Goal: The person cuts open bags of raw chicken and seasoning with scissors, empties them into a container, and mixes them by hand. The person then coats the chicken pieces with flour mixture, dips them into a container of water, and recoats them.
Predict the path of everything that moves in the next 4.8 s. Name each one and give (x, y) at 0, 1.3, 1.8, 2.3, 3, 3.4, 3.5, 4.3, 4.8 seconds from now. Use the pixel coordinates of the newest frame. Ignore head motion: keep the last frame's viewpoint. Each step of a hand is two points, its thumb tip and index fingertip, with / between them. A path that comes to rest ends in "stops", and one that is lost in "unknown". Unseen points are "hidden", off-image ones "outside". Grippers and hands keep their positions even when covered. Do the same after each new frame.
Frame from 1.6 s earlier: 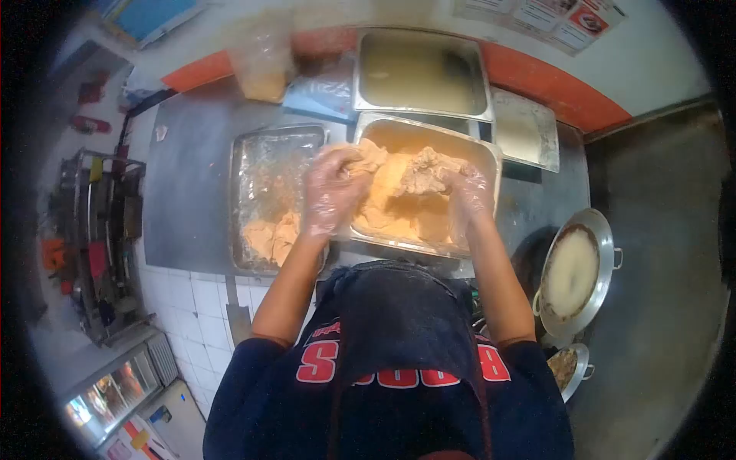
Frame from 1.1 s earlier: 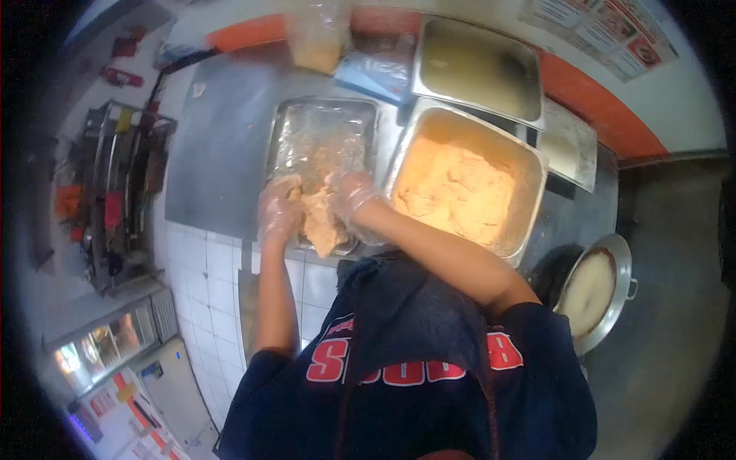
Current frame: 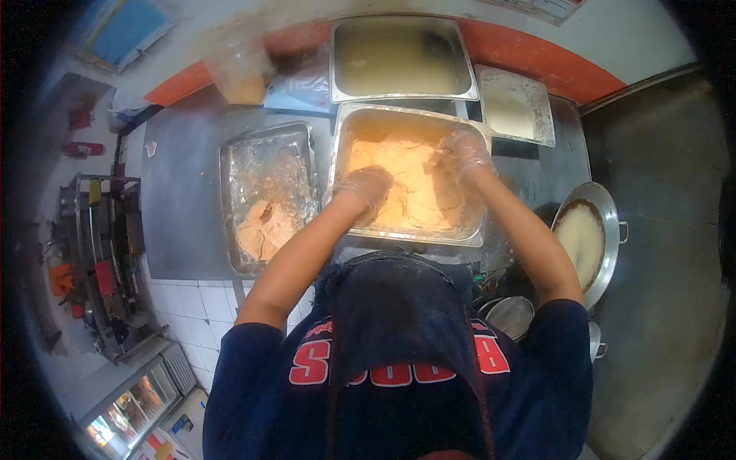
small chicken piece: hidden (395, 164) (399, 152) (386, 122) (382, 72) (388, 75) (388, 54) (379, 45) (381, 78)
broad chicken piece: hidden (427, 162) (434, 150) (438, 113) (412, 64) (408, 69) (412, 50) (414, 44) (415, 74)
left hand: (382, 192)/(379, 185) (410, 161)/(406, 159) (403, 154)/(395, 148) (383, 109)/(373, 106) (381, 61)/(378, 58) (388, 61)/(382, 59) (387, 43)/(382, 42) (380, 34)/(373, 34) (384, 69)/(375, 61)
right hand: (444, 149)/(445, 152) (418, 153)/(422, 155) (432, 145)/(436, 148) (447, 98)/(444, 92) (410, 64)/(414, 62) (412, 58)/(411, 58) (418, 42)/(413, 39) (422, 34)/(419, 28) (428, 65)/(420, 58)

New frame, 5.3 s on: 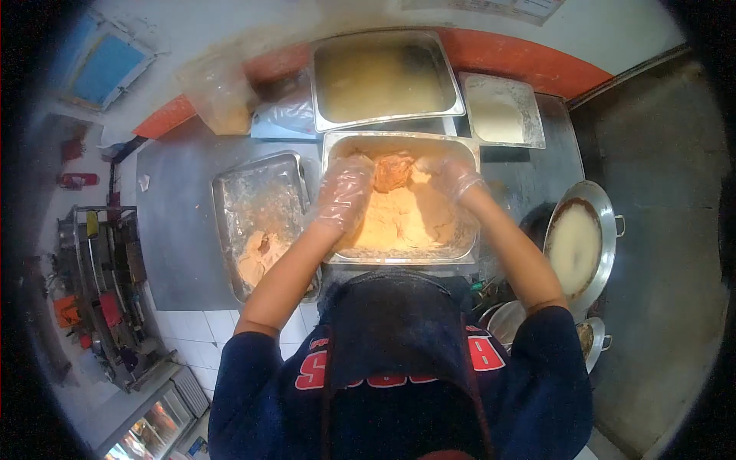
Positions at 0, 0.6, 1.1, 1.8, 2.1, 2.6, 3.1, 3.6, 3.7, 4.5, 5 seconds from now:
narrow chicken piece: hidden hidden hidden hidden hidden hidden hidden (385, 184) (384, 184) (369, 189) (360, 75)
oval chicken piece: hidden hidden hidden (416, 173) (414, 180) (411, 180) (413, 180) (414, 179) (416, 179) (445, 183) (423, 71)
left hand: (368, 182)/(368, 173) (429, 232)/(427, 231) (428, 226)/(428, 223) (433, 218)/(432, 212) (422, 230)/(406, 220) (401, 202)/(389, 199) (409, 193)/(394, 192) (404, 195)/(392, 185) (403, 198)/(389, 192) (372, 197)/(358, 190) (355, 83)/(344, 74)
right hand: (427, 170)/(421, 164) (433, 207)/(436, 201) (428, 192)/(435, 176) (426, 178)/(430, 163) (427, 176)/(433, 164) (419, 178)/(427, 168) (410, 184)/(422, 169) (411, 186)/(414, 173) (407, 188)/(412, 175) (453, 175)/(456, 158) (435, 65)/(439, 48)

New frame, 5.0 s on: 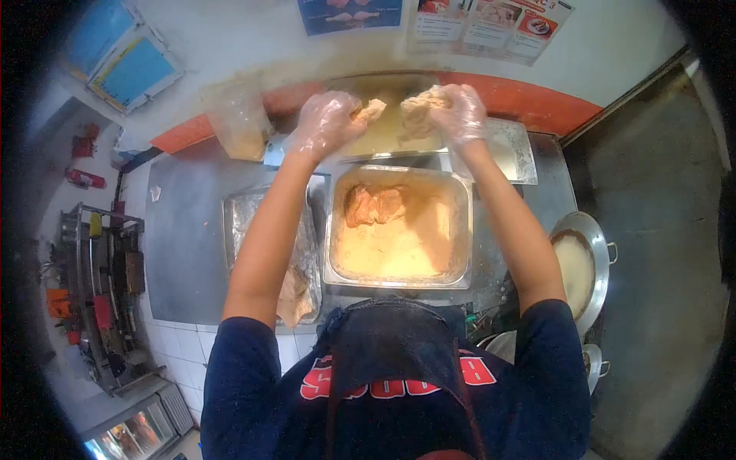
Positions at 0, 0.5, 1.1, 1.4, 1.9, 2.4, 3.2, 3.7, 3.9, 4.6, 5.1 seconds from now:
floured chicken piece with a red patch: (261, 262) (261, 262) (261, 262) (261, 262) (261, 262) (261, 262) (257, 271) (261, 264) (255, 266) (345, 238) (367, 242)
large floured chicken piece: (281, 275) (281, 275) (281, 275) (281, 275) (281, 275) (281, 275) (283, 278) (285, 264) (310, 252) (452, 240) (490, 265)
narrow chicken piece: (368, 113) (370, 136) (378, 87) (378, 58) (367, 111) (374, 207) (362, 228) stops
oval chicken piece: (422, 112) (390, 136) (399, 88) (400, 65) (398, 104) (401, 201) (408, 226) stops
left hand: (364, 120)/(354, 111) (367, 131)/(370, 111) (376, 79)/(361, 76) (375, 53)/(355, 49) (362, 109)/(353, 104) (369, 202)/(363, 187) (245, 275)/(241, 268) (246, 265)/(244, 261) (239, 268)/(239, 260) (334, 232)/(335, 226) (411, 250)/(404, 249)
right hand: (432, 106)/(436, 91) (401, 127)/(402, 123) (410, 72)/(411, 68) (412, 54)/(419, 50) (408, 97)/(410, 91) (409, 198)/(409, 183) (283, 279)/(283, 267) (277, 260)/(291, 252) (299, 252)/(310, 244) (459, 243)/(469, 225) (500, 266)/(509, 254)

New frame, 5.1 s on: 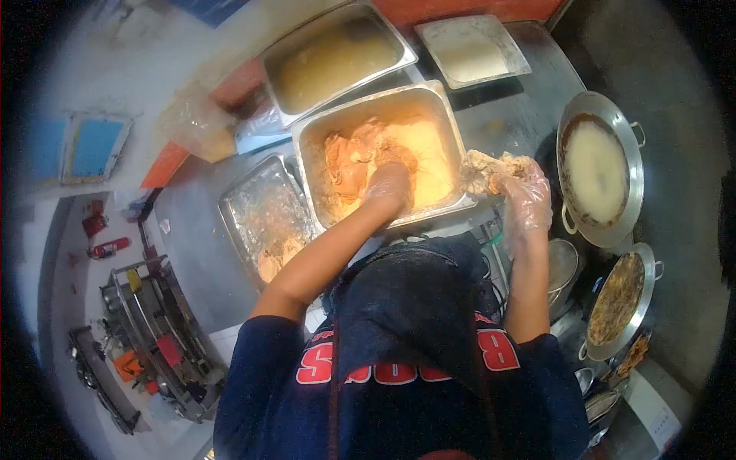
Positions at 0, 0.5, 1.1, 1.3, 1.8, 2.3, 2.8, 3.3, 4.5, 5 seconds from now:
floured chicken piece with a red patch: (341, 192) (376, 183) (387, 187) (394, 190) (391, 185) (387, 188) (382, 192) (377, 195) (390, 187) (387, 192)
large floured chicken piece: (492, 172) (505, 175) (436, 169) (443, 167) (458, 172) (462, 174) (464, 176) (462, 176) (447, 164) (447, 165)
left hand: (404, 180)/(398, 182) (364, 178)/(363, 171) (368, 189)/(360, 186) (375, 198)/(364, 194) (367, 187)/(361, 185) (391, 200)/(385, 201) (409, 197)/(407, 198) (365, 200)/(368, 195) (375, 176)/(367, 176) (375, 177)/(369, 176)
right hand: (498, 172)/(508, 155) (510, 176)/(518, 159) (442, 169)/(443, 154) (443, 171)/(445, 157) (460, 174)/(462, 158) (465, 175)/(465, 159) (467, 179)/(467, 162) (465, 178)/(466, 162) (448, 162)/(450, 148) (449, 159)/(452, 146)

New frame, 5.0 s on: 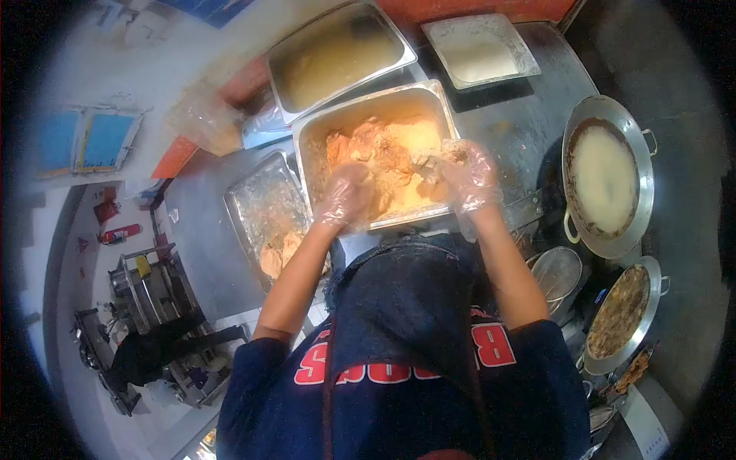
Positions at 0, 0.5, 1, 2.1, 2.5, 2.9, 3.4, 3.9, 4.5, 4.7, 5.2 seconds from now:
floured chicken piece with a red patch: (379, 191) (376, 188) (373, 188) (331, 131) (316, 71) (305, 56) (287, 33) (321, 73) (364, 163) (367, 171) (375, 189)
large floured chicken piece: (438, 166) (437, 162) (438, 165) (404, 110) (345, 51) (332, 36) (312, 16) (337, 60) (394, 122) (408, 140) (414, 135)
left hand: (370, 176)/(365, 175) (365, 179)/(365, 176) (377, 171)/(376, 160) (311, 132)/(299, 135) (297, 69)/(290, 71) (322, 77)/(316, 76) (258, 34)/(250, 37) (298, 67)/(291, 73) (322, 157)/(318, 152) (349, 180)/(348, 166) (268, 270)/(258, 258)
right hand: (442, 160)/(446, 147) (439, 160)/(445, 148) (437, 159)/(441, 152) (411, 98)/(414, 94) (342, 46)/(351, 38) (348, 63)/(352, 57) outside (327, 38)/(336, 36) (371, 112)/(371, 101) (396, 127)/(389, 110) (279, 252)/(280, 244)

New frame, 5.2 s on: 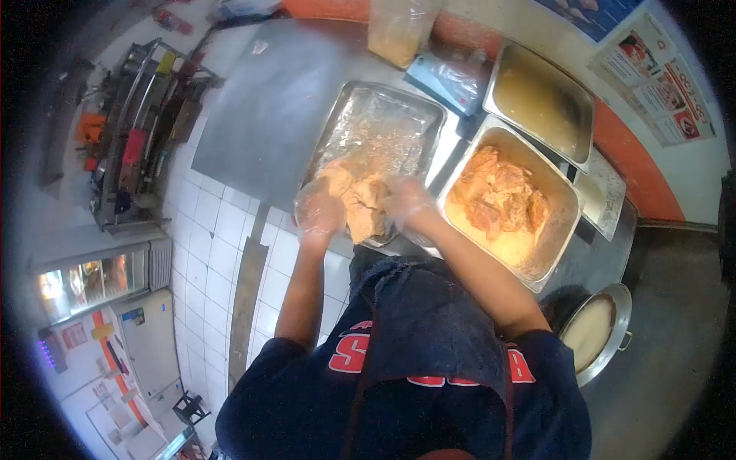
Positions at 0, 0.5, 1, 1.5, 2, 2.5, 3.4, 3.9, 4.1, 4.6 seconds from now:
floured chicken piece: (337, 181) (339, 171) (334, 152) (465, 81) (519, 108) (541, 87) (503, 203) (499, 203) stops
floured chicken piece: (369, 192) (364, 191) (377, 168) (526, 106) (534, 119) (555, 101) (516, 233) stops
pointed floured chicken piece: (363, 223) (363, 223) (363, 223) (363, 223) (363, 223) (363, 223) (363, 223) (363, 223) (363, 223) (344, 200)
left hand: (341, 190)/(339, 170) (333, 181)/(325, 167) (323, 155)/(316, 153) (461, 81)/(454, 67) (520, 94)/(519, 93) (548, 75)/(539, 71) (514, 201)/(517, 181) (369, 164)/(389, 140) (326, 179)/(329, 160) (340, 181)/(335, 175)
right hand: (387, 193)/(387, 185) (371, 195)/(377, 191) (383, 161)/(384, 163) (543, 105)/(542, 111) (541, 118)/(547, 118) (570, 102)/(573, 102) (537, 216)/(537, 205) (453, 211)/(448, 188) (368, 217)/(362, 202) (360, 211)/(360, 200)

